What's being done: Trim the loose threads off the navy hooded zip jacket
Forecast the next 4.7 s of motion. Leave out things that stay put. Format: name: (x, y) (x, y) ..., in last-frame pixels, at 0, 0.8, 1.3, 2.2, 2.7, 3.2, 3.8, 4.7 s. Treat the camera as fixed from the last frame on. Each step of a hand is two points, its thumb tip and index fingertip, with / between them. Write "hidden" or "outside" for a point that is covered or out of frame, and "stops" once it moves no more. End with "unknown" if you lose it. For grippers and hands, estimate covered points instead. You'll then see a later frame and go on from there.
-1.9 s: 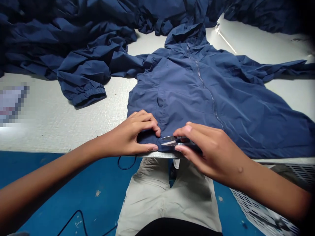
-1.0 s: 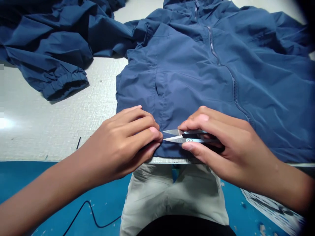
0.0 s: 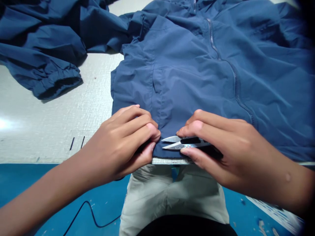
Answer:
navy hooded zip jacket: (221, 72) (220, 74) (219, 74) (219, 74) (218, 75) (223, 71) (234, 71) (232, 72)
blue-handled thread snips: (186, 143) (184, 142) (180, 142) (179, 142) (179, 142) (201, 135) (200, 127) (198, 132)
left hand: (153, 142)/(157, 143) (152, 139)/(153, 145) (153, 138)/(154, 144) (154, 139)/(154, 144) (152, 140)/(153, 145) (146, 136)/(148, 145) (152, 145)/(159, 144) (156, 136)/(156, 142)
right hand: (188, 146)/(179, 140) (183, 144)/(178, 143) (181, 142)/(173, 143) (180, 143)/(174, 144) (180, 143)/(173, 145) (195, 138)/(189, 137) (197, 133)/(188, 128) (195, 138)/(187, 133)

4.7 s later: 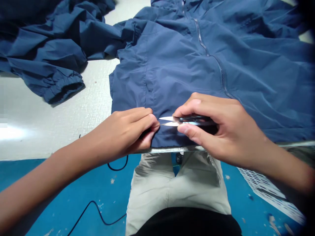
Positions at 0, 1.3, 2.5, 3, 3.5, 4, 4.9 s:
navy hooded zip jacket: (209, 66) (228, 48) (230, 46) (237, 37) (210, 40) (204, 37) (194, 77)
blue-handled thread snips: (185, 121) (209, 103) outside outside (256, 43) (251, 48) (314, 52)
left hand: (150, 129)/(151, 135) (146, 128)/(157, 122) unknown
right hand: (182, 127)/(176, 123) (205, 106)/(196, 104) outside/(307, 82) outside (260, 44)/(243, 44) (256, 49)/(244, 45) (312, 56)/(308, 56)

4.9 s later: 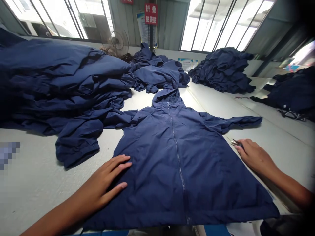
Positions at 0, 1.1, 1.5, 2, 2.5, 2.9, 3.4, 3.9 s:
navy hooded zip jacket: (177, 154) (178, 165) (179, 167) (182, 163) (186, 160) (184, 161) (173, 158) (173, 155)
blue-handled thread snips: (238, 144) (243, 150) stops
left hand: (123, 181)/(132, 164) (123, 205)/(127, 218) (139, 192)/(140, 171) (149, 182)/(139, 185) (160, 166)/(158, 168) (146, 174)/(152, 177) (140, 150)/(147, 153) (148, 163)/(148, 162)
right hand: (237, 146)/(237, 145) (156, 185)/(157, 169) (163, 186)/(161, 181) (152, 190)/(155, 174) (159, 184)/(157, 165) (169, 185)/(164, 178) (162, 168)/(159, 162) (166, 164)/(162, 159)

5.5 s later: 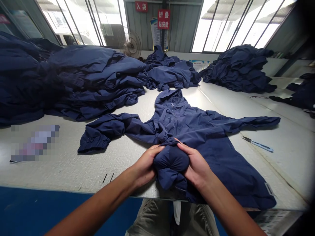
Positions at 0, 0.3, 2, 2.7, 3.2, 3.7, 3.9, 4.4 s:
navy hooded zip jacket: (187, 141) (185, 140) (175, 151) (177, 142) (179, 143) (175, 140) (182, 135) (183, 133)
left hand: (170, 148)/(171, 147) (165, 149)/(167, 150) (144, 161)/(153, 159) (153, 128)/(158, 120) (139, 188)/(152, 162) unknown
right hand: (175, 144)/(171, 138) (182, 143)/(173, 138) (153, 147)/(149, 132) (199, 143)/(192, 132) (234, 178)/(223, 157) (247, 160)/(239, 157) (229, 161)/(225, 157) (228, 159)/(226, 156)

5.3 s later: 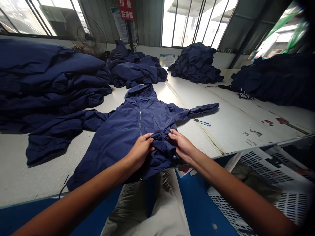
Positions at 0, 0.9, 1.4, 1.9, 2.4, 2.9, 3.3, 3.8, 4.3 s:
navy hooded zip jacket: (140, 131) (138, 129) (138, 132) (137, 133) (132, 131) (136, 132) stops
left hand: (157, 139)/(158, 136) (155, 134)/(159, 138) (150, 134)/(156, 135) (149, 133)/(157, 136) (155, 141)/(158, 136) (155, 141)/(159, 137) (148, 130)/(157, 136) (153, 140)/(156, 135) (148, 139)/(152, 140)
right hand: (167, 134)/(167, 134) (157, 133)/(157, 129) (158, 133)/(157, 130) (152, 146)/(149, 144) (169, 172)/(175, 179) (153, 145)/(155, 139) (149, 142)/(152, 149) (159, 137)/(158, 133) (157, 137)/(155, 135)

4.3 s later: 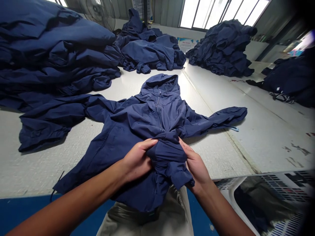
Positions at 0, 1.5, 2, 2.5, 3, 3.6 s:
navy hooded zip jacket: (150, 134) (152, 141) (154, 122) (153, 114) (153, 118) (149, 122)
blue-handled thread snips: (234, 128) (234, 128) (234, 128) (231, 125) (230, 128) (214, 121)
left hand: (163, 142)/(169, 144) (171, 124)/(174, 118) (169, 112)/(170, 105) (185, 159)/(184, 139) (131, 160)/(144, 158) (112, 159)/(122, 155)
right hand: (176, 140)/(172, 137) (178, 218)/(181, 175) (215, 152)/(208, 149) (229, 130)/(226, 125) (231, 133)/(224, 132) (205, 127)/(203, 120)

